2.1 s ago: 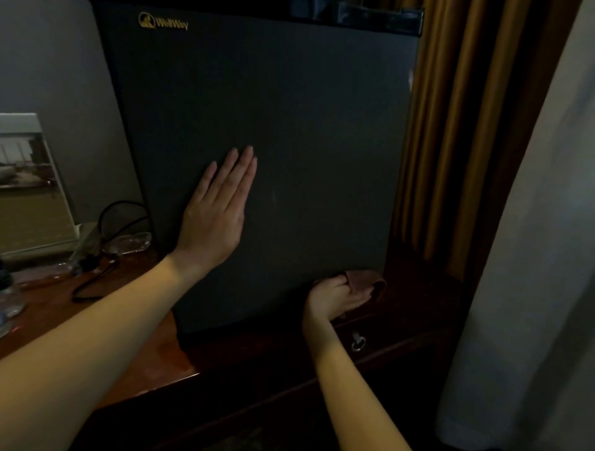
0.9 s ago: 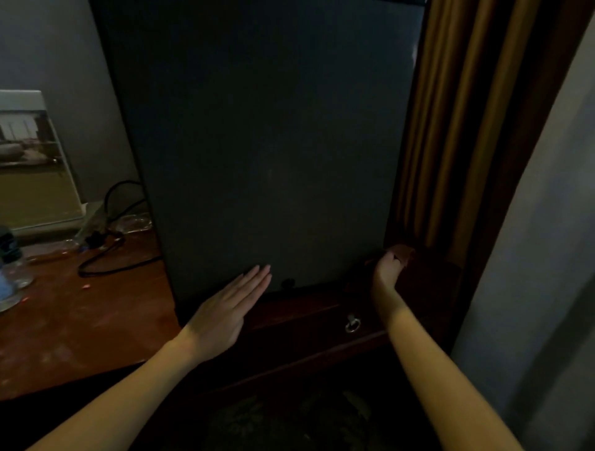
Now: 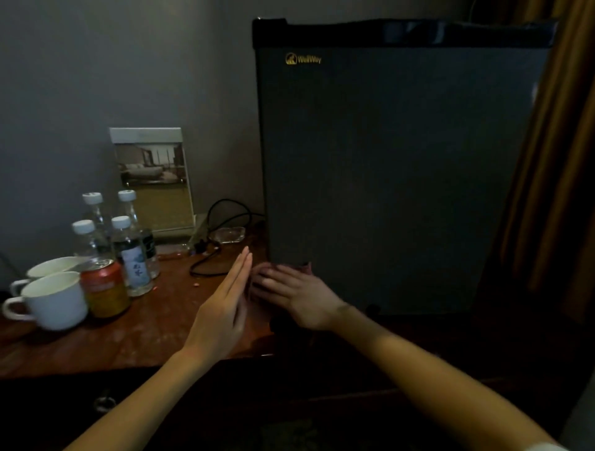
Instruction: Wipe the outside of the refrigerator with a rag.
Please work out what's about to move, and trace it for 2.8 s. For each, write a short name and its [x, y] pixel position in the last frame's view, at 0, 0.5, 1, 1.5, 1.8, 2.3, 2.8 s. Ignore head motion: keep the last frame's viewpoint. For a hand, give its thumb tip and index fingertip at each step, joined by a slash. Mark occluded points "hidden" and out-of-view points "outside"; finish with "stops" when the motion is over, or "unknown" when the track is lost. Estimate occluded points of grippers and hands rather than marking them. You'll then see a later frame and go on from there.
reddish-brown rag: [268, 282] [402, 124] [344, 195] [265, 197] [273, 294] [280, 67] [484, 66]
left hand: [244, 298]/[250, 254] [262, 277]/[260, 249] [257, 271]/[263, 249] [239, 269]/[246, 246] [225, 284]/[232, 258] [239, 223]/[234, 189] [274, 163]/[251, 120]
right hand: [280, 307]/[255, 284] [398, 149]/[408, 107] [360, 208]/[335, 182] [269, 222]/[253, 196] [285, 323]/[284, 322] [277, 70]/[269, 36] [480, 72]/[501, 31]

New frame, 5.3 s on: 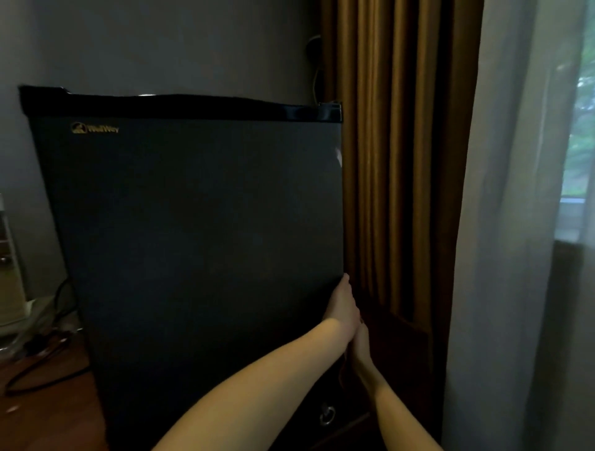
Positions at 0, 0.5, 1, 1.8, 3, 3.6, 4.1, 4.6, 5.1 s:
reddish-brown rag: hidden hidden outside [216, 358] [93, 332] [111, 286] [12, 111] [75, 404] outside

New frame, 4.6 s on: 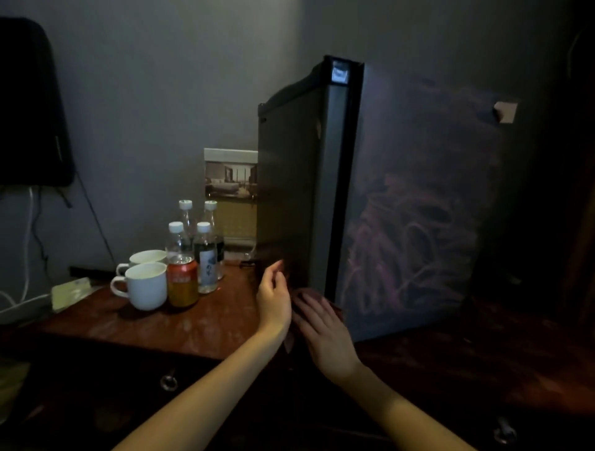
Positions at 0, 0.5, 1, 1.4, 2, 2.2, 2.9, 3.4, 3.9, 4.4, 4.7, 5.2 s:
reddish-brown rag: [307, 305] [312, 353] [370, 316] [380, 259] [382, 152] [385, 112] [387, 84] [396, 85] [401, 99] [427, 109] [388, 114] [399, 95]
left hand: [277, 274]/[283, 262] [287, 329]/[300, 318] [370, 329]/[366, 306] [348, 229]/[366, 239] [372, 99]/[389, 113] [347, 54]/[349, 74] [342, 42]/[341, 71] [341, 41]/[342, 70] [341, 45]/[341, 71] [348, 62]/[344, 66] [345, 62]/[341, 65] [350, 81]/[345, 61]
right hand: [299, 331]/[288, 304] [310, 342]/[297, 328] [364, 309]/[369, 307] [382, 265]/[378, 251] [388, 139]/[386, 135] [400, 89]/[410, 82] [380, 60]/[382, 43] [378, 86]/[381, 80] [388, 81]/[390, 79] [418, 94]/[420, 97] [373, 121]/[375, 118] [382, 102]/[388, 80]

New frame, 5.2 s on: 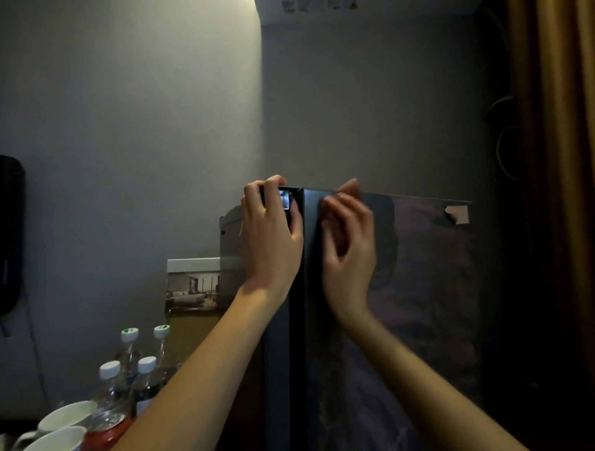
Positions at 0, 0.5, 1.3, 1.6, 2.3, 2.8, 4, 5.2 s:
reddish-brown rag: [344, 214] [378, 213] [323, 259] [349, 319] [360, 359] [366, 438] outside outside
left hand: [292, 204]/[283, 186] [293, 206]/[283, 182] [293, 230]/[265, 189] [294, 277]/[259, 237] [294, 343]/[253, 302] [297, 360]/[252, 319] [296, 406]/[254, 365] [295, 408]/[252, 369]
right hand: [327, 222]/[330, 201] [366, 208]/[370, 192] [314, 274]/[323, 240] [343, 331]/[345, 299] [354, 367]/[368, 336] [354, 439]/[379, 407] outside outside

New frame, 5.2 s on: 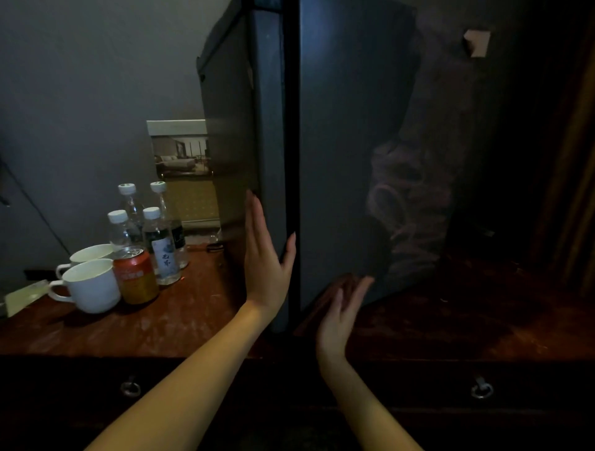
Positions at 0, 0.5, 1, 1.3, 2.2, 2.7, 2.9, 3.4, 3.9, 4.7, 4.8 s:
reddish-brown rag: [337, 293] [309, 233] [377, 221] [335, 266] [381, 246] [312, 282] [345, 297] [386, 287] [364, 290] [382, 281] [353, 287]
left hand: [291, 229]/[251, 199] [287, 233]/[252, 199] [288, 232]/[252, 201] [288, 231]/[251, 201] [288, 233]/[253, 202] [288, 240]/[252, 211] [318, 277]/[312, 242] [327, 285]/[332, 255] [323, 285]/[326, 255] [319, 288]/[329, 255] [325, 285]/[329, 255]
right hand: [343, 287]/[370, 275] [306, 238]/[323, 204] [369, 222]/[396, 200] [336, 266]/[353, 234] [373, 252]/[403, 226] [314, 279]/[322, 240] [344, 298]/[375, 270] [410, 274]/[415, 273] [360, 285]/[388, 283] [373, 280]/[401, 273] [345, 288]/[379, 274]

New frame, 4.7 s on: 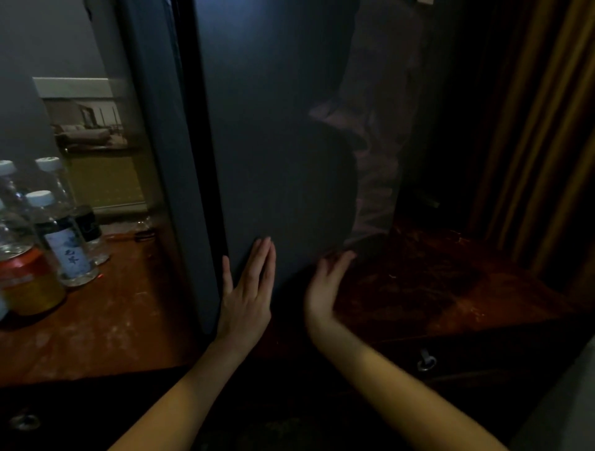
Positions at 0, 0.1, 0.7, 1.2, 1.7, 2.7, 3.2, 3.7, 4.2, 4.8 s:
reddish-brown rag: [330, 262] [296, 273] [365, 244] [336, 241] [334, 210] [252, 174] [357, 172] [296, 147] [215, 22] [260, 110]
left hand: [257, 278]/[265, 240] [263, 274]/[264, 240] [253, 278]/[265, 240] [253, 280]/[265, 241] [252, 281]/[264, 241] [257, 277]/[267, 240] [196, 149]/[160, 89] [191, 151]/[134, 101] [173, 168]/[124, 93] [170, 178]/[106, 87]
right hand: [320, 262]/[350, 252] [288, 274]/[324, 256] [374, 235]/[381, 235] [341, 229]/[366, 212] [327, 210]/[353, 187] [248, 184]/[256, 134] [346, 163]/[374, 150] [290, 157]/[301, 118] [177, 7]/outside [251, 121]/[202, 40]

